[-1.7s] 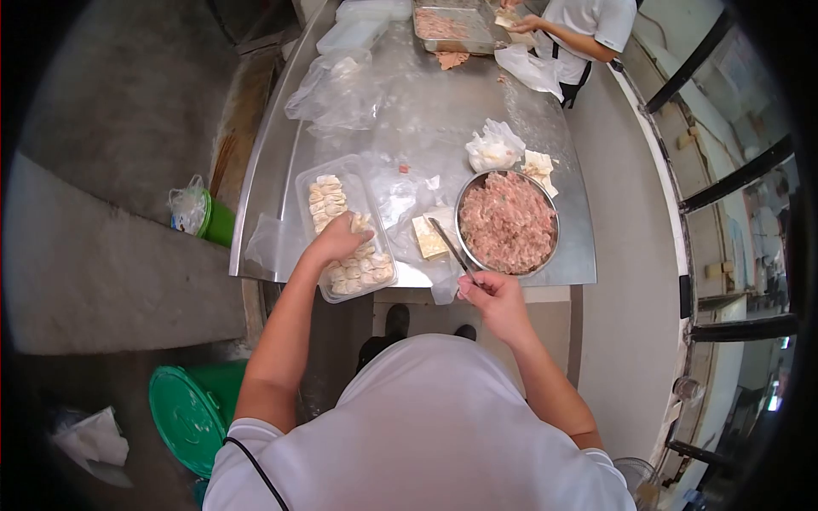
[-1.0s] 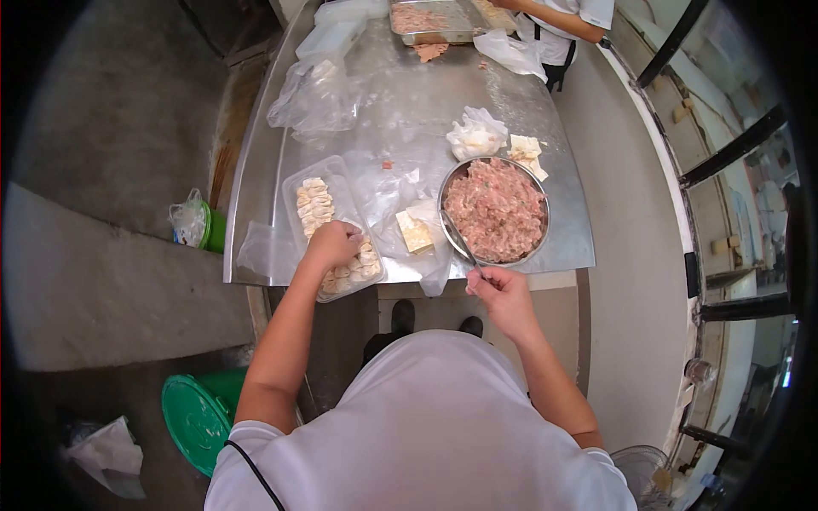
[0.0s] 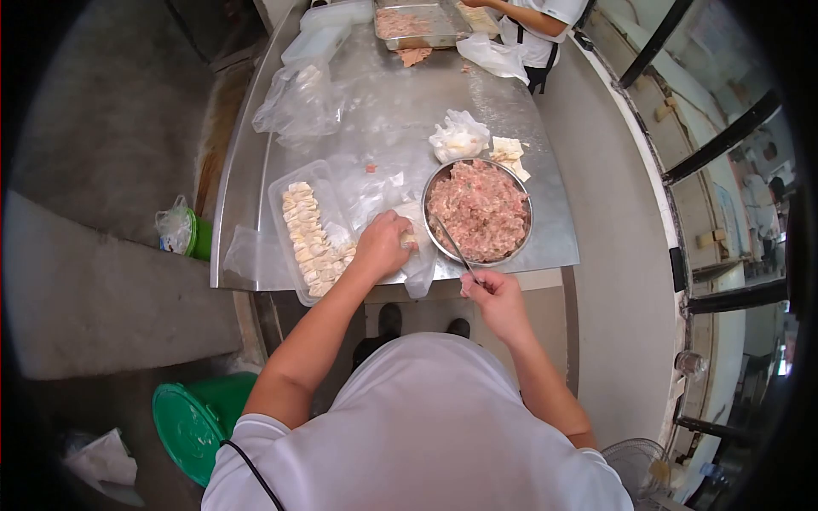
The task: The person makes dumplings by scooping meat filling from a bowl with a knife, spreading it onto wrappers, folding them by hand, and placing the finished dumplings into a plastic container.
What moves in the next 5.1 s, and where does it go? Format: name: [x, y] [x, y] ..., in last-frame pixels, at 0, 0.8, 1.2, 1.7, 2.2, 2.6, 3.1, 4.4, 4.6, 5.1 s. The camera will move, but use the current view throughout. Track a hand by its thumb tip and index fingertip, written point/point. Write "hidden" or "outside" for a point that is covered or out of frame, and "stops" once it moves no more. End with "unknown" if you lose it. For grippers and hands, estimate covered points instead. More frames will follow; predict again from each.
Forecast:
metal table knife: [456, 249] [480, 247] [494, 247] [516, 246] [466, 274] [465, 276] [503, 238] [480, 264] [480, 272] [468, 284]
square yellow dumpling wrapper: hidden hidden hidden [411, 239] [409, 233] [380, 219] [412, 239] [431, 239] [424, 263] [442, 297]
left hand: [414, 246]/[408, 232] [407, 255]/[396, 226] [412, 248]/[407, 242] [416, 249]/[410, 232] [407, 230]/[405, 226] [359, 206]/[373, 203] [388, 223]/[409, 218] [405, 223]/[423, 217] [408, 245]/[423, 243] [424, 281]/[441, 278]
right hand: [465, 281]/[463, 286] [466, 275]/[463, 275] [471, 270]/[470, 274] [496, 262]/[494, 261] [475, 295]/[476, 288] [475, 289]/[473, 281] [533, 260]/[523, 247] [508, 296]/[495, 274] [510, 302]/[497, 280] [497, 300]/[482, 287]

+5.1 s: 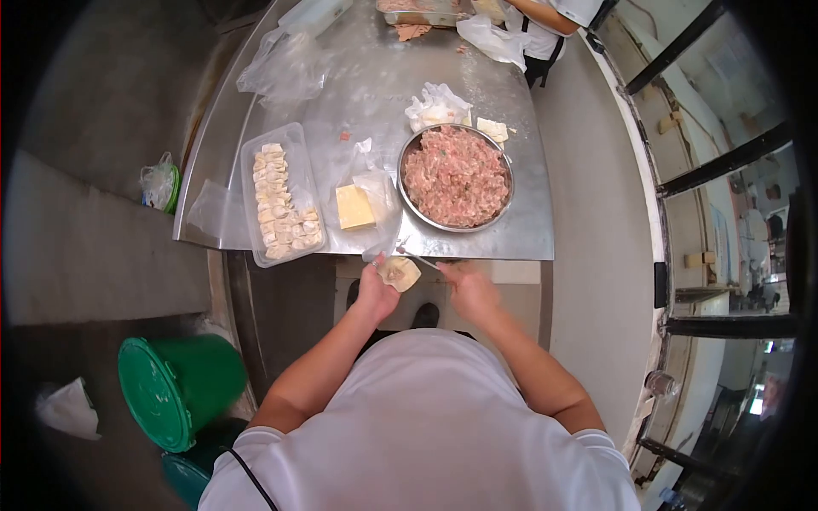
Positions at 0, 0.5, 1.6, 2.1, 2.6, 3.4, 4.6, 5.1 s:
metal table knife: [426, 262] [466, 271] [440, 245] [417, 243] [408, 237] [364, 221] [371, 216] [403, 218]
square yellow dumpling wrapper: [399, 273] [409, 276] [414, 244] [386, 220] [375, 216] [339, 235] [291, 194] [293, 202]
left hand: [381, 254]/[400, 253] [384, 261]/[403, 253] [392, 223]/[416, 223] [363, 197]/[389, 197] [340, 200]/[371, 194] [370, 262]/[359, 244] [292, 206]/[288, 196] [291, 206]/[288, 200]
right hand: [455, 283]/[441, 267] [501, 297]/[486, 278] [470, 270]/[457, 252] [456, 277]/[435, 253] [434, 270]/[424, 249] [387, 259]/[388, 250] [381, 249]/[379, 252] [410, 252]/[407, 253]

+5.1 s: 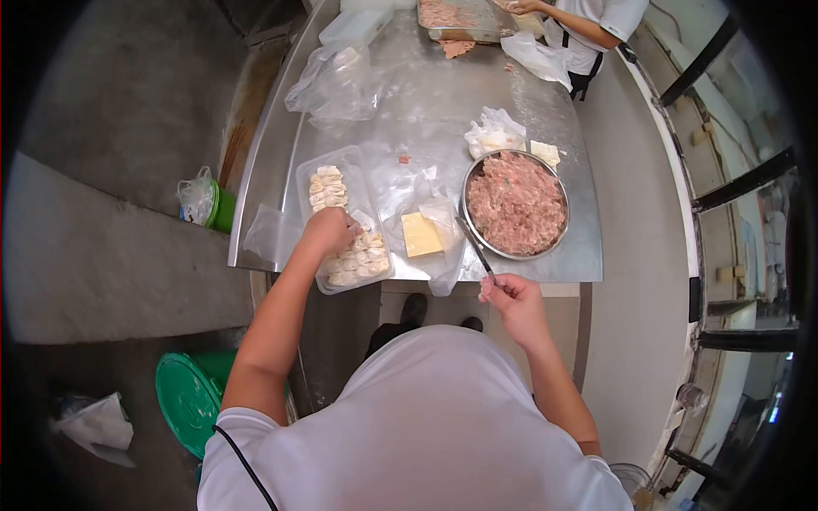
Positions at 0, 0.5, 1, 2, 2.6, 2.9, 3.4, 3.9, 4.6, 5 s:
metal table knife: [478, 252] [511, 255] [524, 258] [537, 258] [499, 244] [505, 256] [486, 240] [466, 244] [483, 223] [475, 220]
square yellow dumpling wrapper: [422, 234] [422, 234] [430, 239] [408, 210] [473, 231] [459, 217] [450, 215] [434, 223] [456, 261] [382, 223]
left hand: [356, 232]/[352, 226] [444, 247]/[440, 238] [436, 242]/[433, 236] [387, 195]/[404, 190] [446, 210]/[473, 211] [435, 201]/[460, 198] [425, 199]/[440, 194] [435, 240]/[438, 229] [478, 283]/[464, 273] [402, 213]/[402, 236]
right hand: [485, 285]/[481, 285] [515, 289]/[510, 291] [526, 288]/[521, 294] [558, 277]/[555, 270] [516, 277]/[509, 257] [527, 293]/[520, 264] [516, 276]/[501, 250] [492, 274]/[480, 254] [474, 267]/[472, 262] [474, 256]/[470, 256]

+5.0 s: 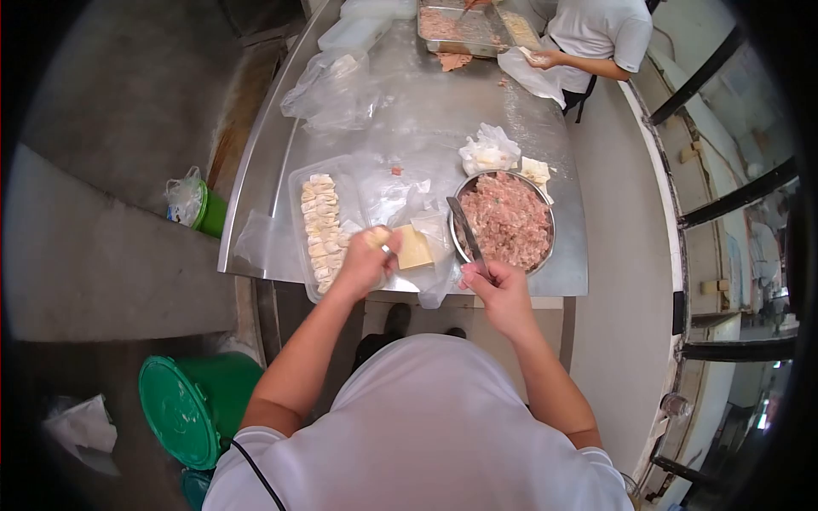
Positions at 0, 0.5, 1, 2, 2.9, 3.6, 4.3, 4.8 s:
metal table knife: [469, 238] [456, 246] [474, 250] [488, 259] [434, 237] [516, 276] [507, 272] [502, 277]
square yellow dumpling wrapper: [377, 238] [353, 217] [360, 232] hidden hidden hidden hidden hidden
square yellow dumpling wrapper: [413, 248] [413, 248] [413, 248] [413, 248] [415, 243] [443, 281] [463, 265] [449, 267]
left hand: [398, 229]/[396, 251] [360, 225]/[350, 220] [365, 239]/[358, 232] [433, 261]/[420, 251] [405, 228]/[408, 231] [442, 269]/[446, 273] [460, 257]/[463, 261] [432, 247]/[445, 245]
right hand: [467, 273]/[463, 273] [464, 282]/[459, 286] [479, 284]/[474, 288] [492, 291]/[488, 297] [440, 269]/[439, 276] [537, 298]/[531, 287] [527, 297]/[525, 288] [516, 294]/[506, 282]

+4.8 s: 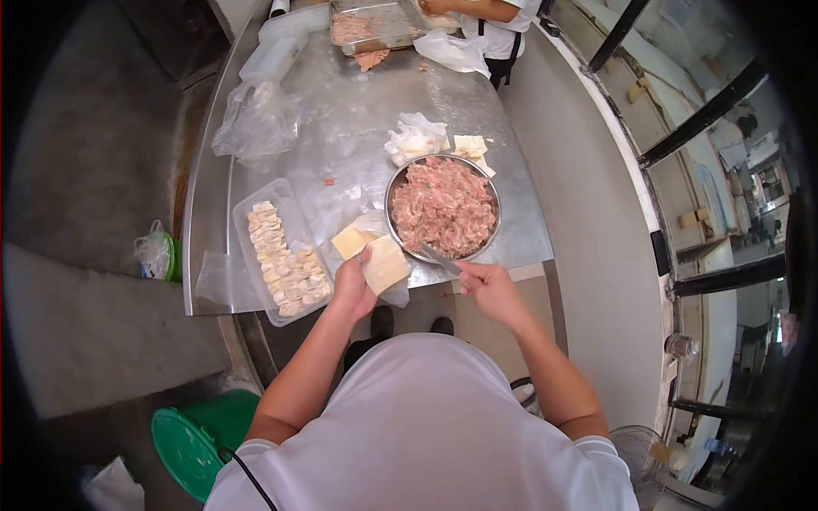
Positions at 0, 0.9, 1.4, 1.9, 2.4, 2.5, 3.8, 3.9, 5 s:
metal table knife: [445, 262] [404, 264] [399, 262] [418, 260] [359, 245] [366, 237] [382, 257] [384, 257] [394, 259]
square yellow dumpling wrapper: [385, 264] [361, 240] [373, 239] [355, 251] [370, 278] [360, 274] [293, 244] [295, 246] hidden
left hand: [369, 248]/[383, 243] [331, 225]/[357, 220] [342, 237]/[360, 233] [368, 269]/[360, 252] [385, 292]/[374, 288] [374, 281]/[369, 286] [291, 247]/[284, 245] [290, 247]/[285, 246] [330, 247]/[327, 238]
right hand: [464, 276]/[451, 266] [446, 297]/[425, 273] [418, 290]/[408, 270] [449, 281]/[440, 264] [380, 279]/[378, 271] [381, 275]/[379, 267] [399, 292]/[397, 289] [401, 292]/[399, 290] [408, 286]/[407, 292]

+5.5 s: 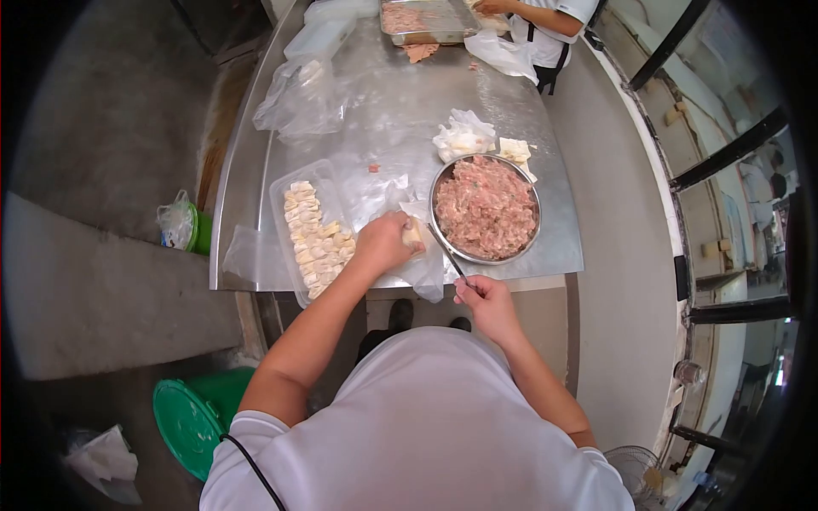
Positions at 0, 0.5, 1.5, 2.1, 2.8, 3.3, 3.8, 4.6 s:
metal table knife: [450, 257] [449, 259] [422, 213] [419, 188] [496, 255] [487, 261] [477, 255] [483, 266]
square yellow dumpling wrapper: [412, 236] [411, 236] [394, 237] [301, 237] [400, 257] [403, 260] [412, 263] [408, 243]
left hand: [418, 246]/[405, 230] [416, 238]/[412, 227] [394, 233]/[401, 236] [273, 233]/[298, 216] [377, 239]/[398, 233] [381, 245]/[402, 240] [393, 249]/[411, 244] [381, 228]/[401, 219]
right hand: [459, 286]/[455, 290] [458, 290]/[455, 293] [417, 242]/[420, 248] [437, 219]/[436, 217] [520, 275]/[518, 276] [505, 276]/[502, 275] [494, 274]/[492, 264] [506, 298]/[493, 271]

